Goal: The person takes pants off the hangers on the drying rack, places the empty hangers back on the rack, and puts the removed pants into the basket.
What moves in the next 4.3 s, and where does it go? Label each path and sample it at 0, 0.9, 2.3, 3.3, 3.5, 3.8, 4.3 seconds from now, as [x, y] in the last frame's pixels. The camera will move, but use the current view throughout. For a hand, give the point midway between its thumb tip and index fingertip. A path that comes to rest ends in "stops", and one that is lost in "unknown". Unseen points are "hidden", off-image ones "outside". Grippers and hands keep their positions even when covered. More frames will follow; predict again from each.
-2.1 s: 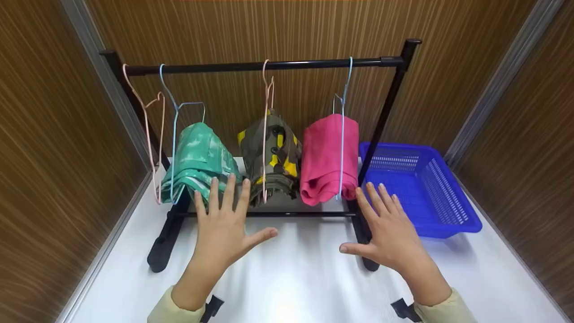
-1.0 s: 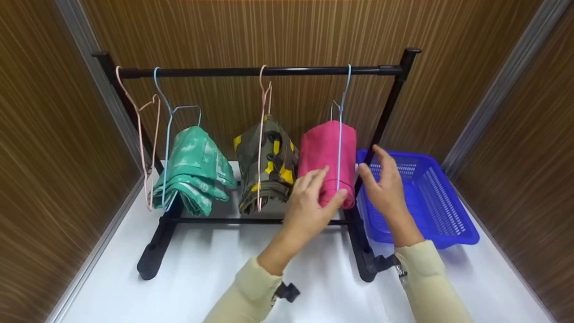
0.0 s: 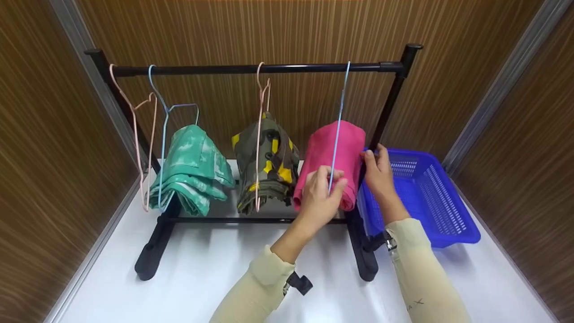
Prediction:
pink pants: [330, 160] [331, 152] [329, 174] [359, 178] [356, 181] [349, 186] [343, 195]
light blue wire hanger: [338, 133] [334, 119] [325, 130] [344, 138] [330, 139] [326, 153] [320, 157]
left hand: [348, 176] [342, 169] [325, 205] [329, 204] [328, 186] [333, 174] [325, 171]
right hand: [376, 145] [374, 149] [367, 174] [372, 172] [369, 175] [360, 179] [355, 172]

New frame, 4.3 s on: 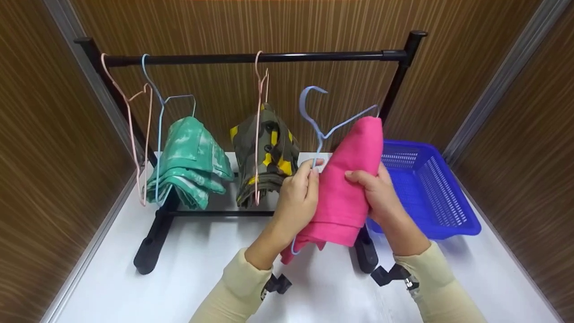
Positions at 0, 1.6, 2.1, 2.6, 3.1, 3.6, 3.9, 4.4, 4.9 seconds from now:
pink pants: [344, 188] [406, 169] [416, 174] [425, 178] [427, 185] [436, 191] [430, 183] [417, 166] [417, 156]
light blue wire hanger: [320, 149] [317, 153] [319, 154] [318, 152] [315, 154] [300, 148] [320, 134] [329, 125] [339, 134]
left hand: [326, 163] [311, 160] [311, 160] [311, 162] [308, 166] [311, 150] [327, 136] [338, 129] [345, 137]
right hand: [356, 165] [456, 147] unknown

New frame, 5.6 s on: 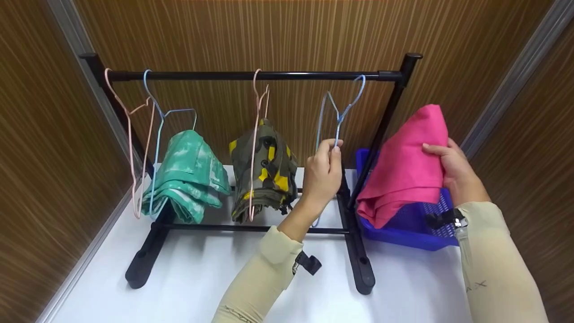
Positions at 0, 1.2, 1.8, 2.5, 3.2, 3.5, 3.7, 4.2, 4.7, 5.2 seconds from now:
pink pants: [408, 169] [408, 198] [404, 170] [396, 194] [400, 202] stops
light blue wire hanger: [335, 140] [329, 134] [325, 136] [327, 137] [323, 140] stops
olive and yellow camouflage pants: [264, 170] [264, 170] [264, 170] [264, 170] [264, 170] [264, 170] [264, 170] [264, 170] [264, 170] [252, 169]
left hand: [344, 143] [337, 139] [335, 141] [337, 143] [321, 160] [288, 159] [280, 162] [277, 168] [269, 162] [263, 157]
right hand: [432, 139] [435, 191] [431, 160] [407, 198] [374, 223] [381, 233] [382, 233] [378, 233] [390, 165] [372, 144]

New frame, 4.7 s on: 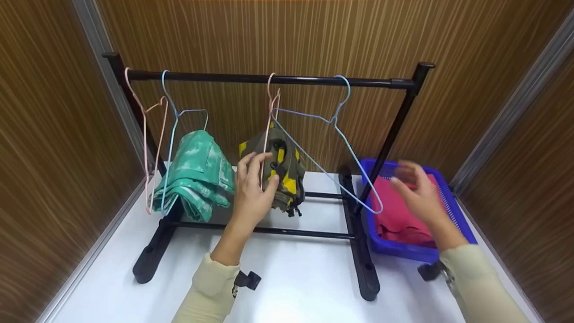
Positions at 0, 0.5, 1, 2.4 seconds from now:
left hand: [279, 164] [274, 158] [280, 162] [270, 174]
right hand: [398, 172] [380, 151] [376, 158] [381, 153]

